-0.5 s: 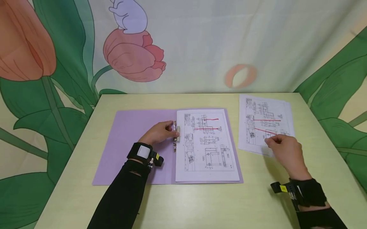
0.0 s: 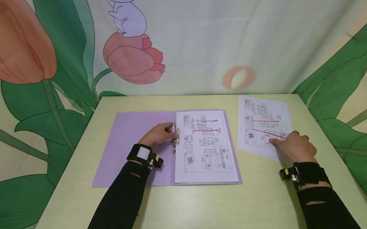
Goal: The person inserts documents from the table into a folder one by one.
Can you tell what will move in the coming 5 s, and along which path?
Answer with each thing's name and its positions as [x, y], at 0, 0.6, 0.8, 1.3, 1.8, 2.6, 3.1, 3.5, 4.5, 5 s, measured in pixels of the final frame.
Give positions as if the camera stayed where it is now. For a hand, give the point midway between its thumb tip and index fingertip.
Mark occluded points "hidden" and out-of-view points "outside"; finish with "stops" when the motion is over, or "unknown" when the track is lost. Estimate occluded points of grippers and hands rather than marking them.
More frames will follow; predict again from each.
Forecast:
technical drawing sheet with diverging red lines: [265, 128] [267, 126] [269, 127] [270, 126] [274, 114] [221, 133] [215, 142] [212, 143] [205, 146] [205, 146]
right hand: [277, 140] [287, 139] [288, 138] [295, 134] [294, 130] [243, 145] [238, 152] [234, 153] [228, 154] [227, 154]

